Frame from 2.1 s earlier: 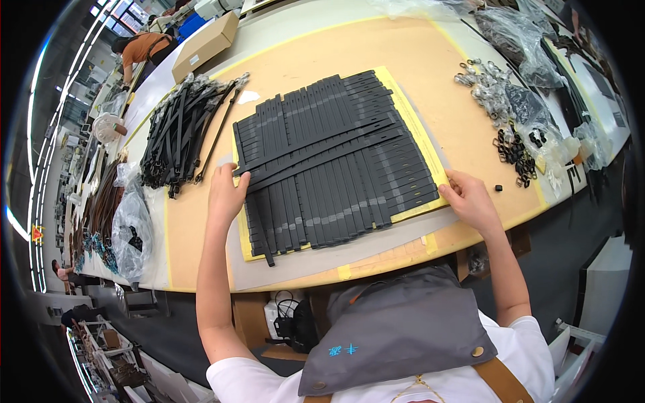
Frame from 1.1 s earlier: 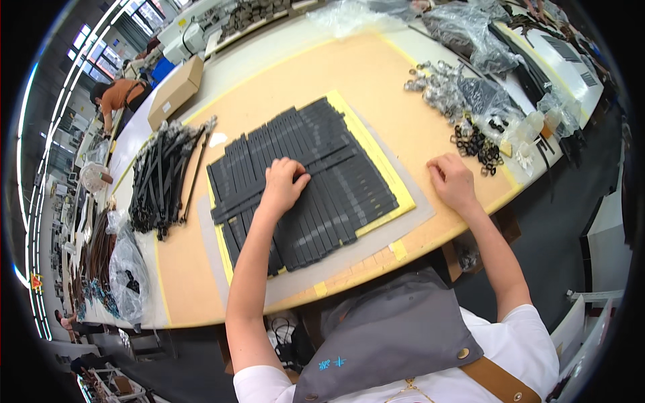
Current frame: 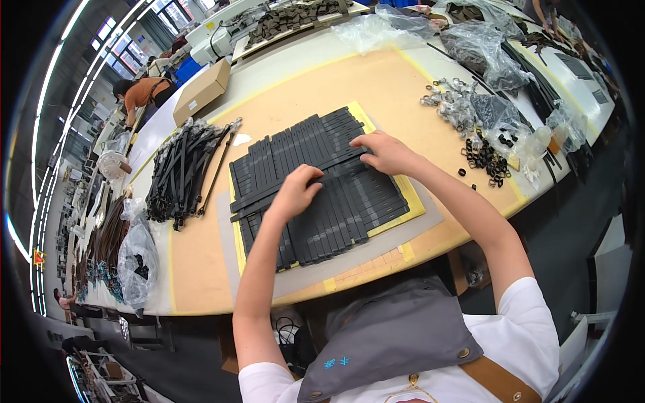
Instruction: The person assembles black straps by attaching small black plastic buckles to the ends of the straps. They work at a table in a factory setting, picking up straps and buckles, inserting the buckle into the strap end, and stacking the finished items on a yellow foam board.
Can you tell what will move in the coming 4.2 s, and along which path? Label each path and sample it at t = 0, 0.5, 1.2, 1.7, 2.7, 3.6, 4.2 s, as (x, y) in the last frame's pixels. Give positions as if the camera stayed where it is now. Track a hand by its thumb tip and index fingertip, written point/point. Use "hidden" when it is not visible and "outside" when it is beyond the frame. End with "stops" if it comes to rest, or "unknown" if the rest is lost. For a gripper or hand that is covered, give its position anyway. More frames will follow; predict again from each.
small bunch of black straps: (300, 180) (291, 183) (289, 184) (286, 183) (175, 202) (207, 247) (205, 249)
clear plastic bag of black loops: hidden hidden hidden hidden outside outside (399, 54)
left hand: (319, 185)/(318, 175) (322, 182)/(315, 161) (321, 179)/(315, 163) (326, 182)/(311, 160) (174, 208)/(173, 194) (211, 243)/(200, 232) (208, 244)/(199, 233)
right hand: (366, 158)/(359, 148) (354, 156)/(348, 151) (351, 174)/(349, 155) (341, 171)/(346, 168) (388, 54)/(385, 61) (402, 32)/(403, 38) (398, 57)/(415, 61)

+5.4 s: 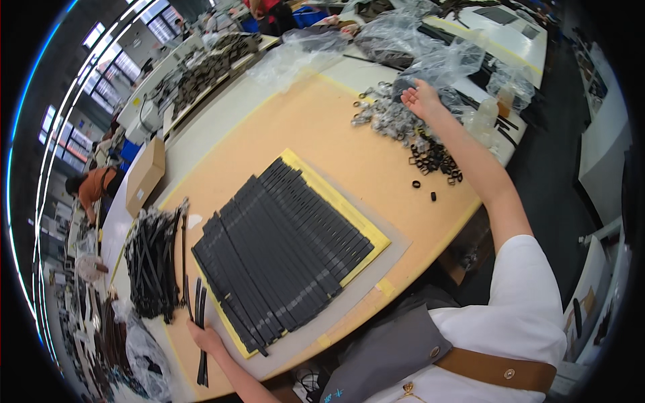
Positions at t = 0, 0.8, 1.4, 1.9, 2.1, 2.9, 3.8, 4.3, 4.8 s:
yellow board stacked with black straps: (283, 252) (285, 248) (292, 256) (300, 257) (301, 254) (293, 256) (292, 255) (266, 224) (264, 217)
small bunch of black straps: (200, 329) (217, 325) (208, 328) (222, 349) (218, 343) (191, 292) (194, 322) (194, 325) (182, 322)
left hand: (203, 324)/(189, 317) (219, 319)/(219, 315) (211, 324)/(216, 325) (222, 337)/(226, 337) (215, 330)/(220, 329) (194, 279)/(198, 279) (199, 315)/(204, 317) (200, 316)/(204, 317) (185, 313)/(189, 314)
right hand: (414, 79)/(410, 87) (285, 151)/(289, 146) (319, 154)/(322, 149) (342, 157)/(347, 151) (349, 158)/(356, 151) (404, 240)/(404, 211) (342, 320)/(351, 310) (296, 287)/(301, 282) (306, 285)/(304, 283)

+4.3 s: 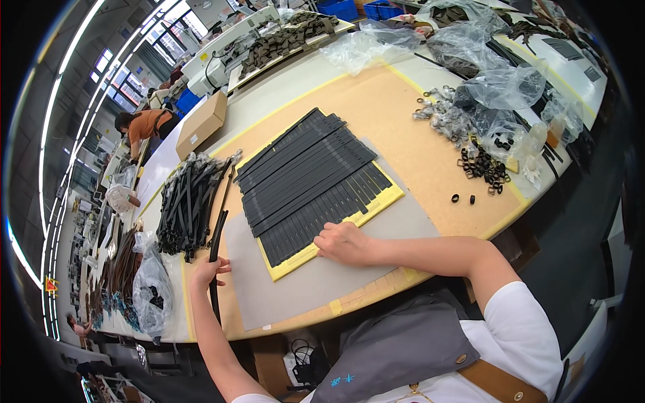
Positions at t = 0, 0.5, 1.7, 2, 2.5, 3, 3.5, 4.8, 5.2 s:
small bunch of black straps: (213, 268) (202, 262) (332, 267) (326, 257) (326, 259) (327, 257) (330, 256) stops
flat black strap: hidden hidden (338, 269) (331, 259) (331, 262) (333, 258) stops
small black loop: (455, 198) (455, 198) (455, 198) hidden hidden hidden hidden (417, 219) (413, 220)
small black loop: (473, 199) (473, 199) (469, 201) hidden hidden hidden (483, 197) (433, 221) (432, 222)
left hand: (221, 260)/(225, 263) (208, 253)/(211, 256) (354, 274)/(346, 249) (347, 259)/(344, 243) (347, 261)/(343, 255) (350, 253)/(344, 242) (348, 253)/(344, 242) (418, 225)/(414, 215) (412, 226)/(410, 221)
right hand: (324, 252)/(331, 248) (334, 252)/(333, 249) (460, 203)/(463, 191) (448, 194)/(449, 187) (453, 194)/(455, 190) (448, 186)/(456, 186) (473, 178)/(474, 189) (441, 212)/(426, 205) (430, 224)/(420, 210)

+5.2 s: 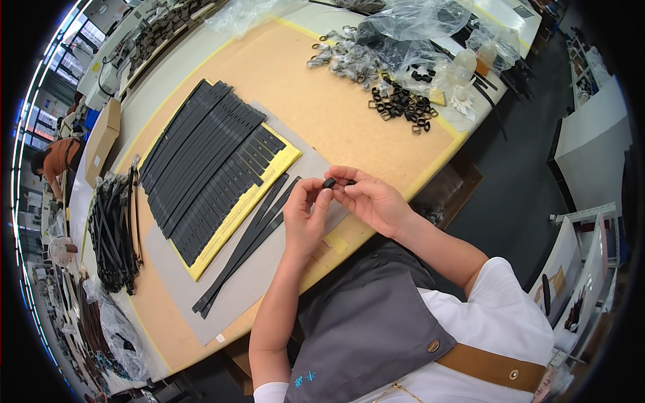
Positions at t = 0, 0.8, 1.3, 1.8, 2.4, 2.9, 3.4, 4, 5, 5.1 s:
clear plastic bag of black loops: (408, 23) (408, 23) (408, 23) (408, 23) (398, 16) (404, 13) (404, 11) stops
small black loop: (350, 183) (351, 189) (409, 121) (443, 81) hidden hidden hidden hidden hidden hidden
pile of wrapped metal clasps: (345, 56) (345, 56) (345, 56) (345, 56) (345, 56) (345, 56) (345, 56) (343, 55) (339, 71) (339, 71)
pile of black loops and buckles: (402, 104) (402, 104) (402, 104) (402, 104) (402, 104) (402, 104) (402, 104) (402, 104) (388, 127) (386, 128)
left hand: (329, 192)/(325, 186) (333, 196)/(333, 191) (336, 195)/(337, 199) (344, 199)/(347, 199) stops
right hand: (349, 185)/(333, 170) (348, 192)/(339, 176) (345, 193)/(337, 184) (441, 65)/(436, 66) (420, 9)/(419, 14) (389, 42)/(396, 49) (374, 23)/(384, 12) (343, 66)/(352, 53) (417, 85)/(402, 82) (416, 87)/(404, 84)

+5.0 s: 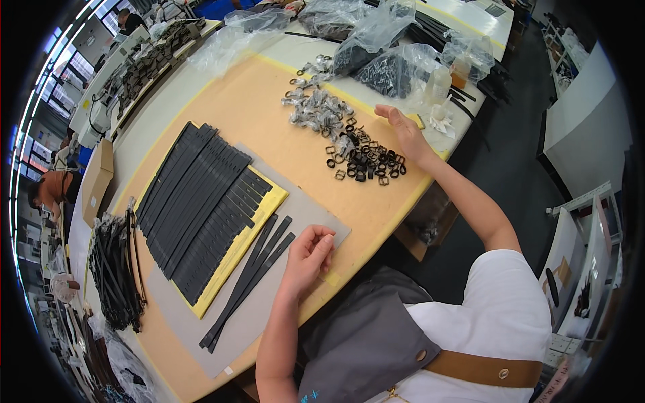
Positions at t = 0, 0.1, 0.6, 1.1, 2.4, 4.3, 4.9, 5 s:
flat black strap: (250, 285) (250, 285) (250, 285) (244, 296) (261, 308) (254, 307) stops
pile of black loops and buckles: (367, 159) (365, 160) (343, 176) stops
small metal buckle: hidden hidden hidden hidden hidden (341, 179) (304, 253) (306, 254)
left hand: (331, 237)/(333, 237) (331, 238)/(334, 237) (339, 262)/(337, 260) (274, 265)/(270, 261) (299, 281)/(293, 269) (290, 272)/(279, 264) (289, 275)/(281, 267) (290, 277)/(282, 269)
right hand: (391, 113)/(378, 110) (391, 115)/(380, 112) (366, 163)/(365, 160) (354, 192)/(349, 189) (311, 262)/(303, 250) (331, 188)/(334, 184) (306, 247)/(304, 244) (309, 249)/(306, 248)

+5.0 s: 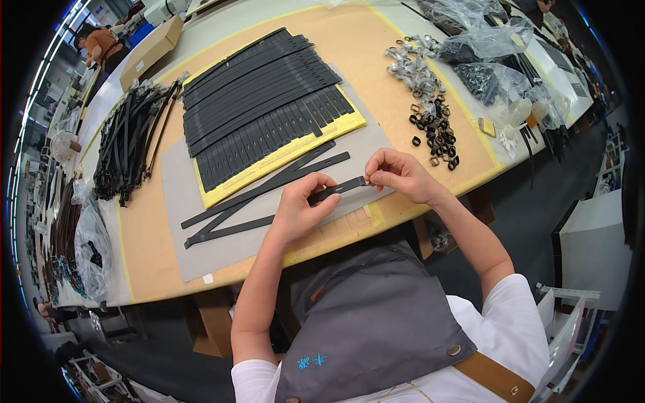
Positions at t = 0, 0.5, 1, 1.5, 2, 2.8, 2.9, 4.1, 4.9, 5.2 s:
small metal buckle: (367, 181) (348, 197) (340, 201) (344, 194) (349, 186) hidden hidden hidden hidden hidden
left hand: (337, 198)/(331, 187) (340, 205)/(335, 197) (341, 210)/(337, 199) (343, 207)/(337, 195) (338, 198)/(330, 187) (348, 208)/(340, 195) (347, 209)/(340, 196) (342, 217)/(336, 206) stops
right hand: (373, 178)/(370, 175) (362, 195)/(360, 193) (349, 202)/(348, 194) (342, 195)/(344, 187) (372, 170)/(356, 170) (349, 197)/(346, 201) (349, 197)/(346, 201) (348, 207)/(348, 210) stops

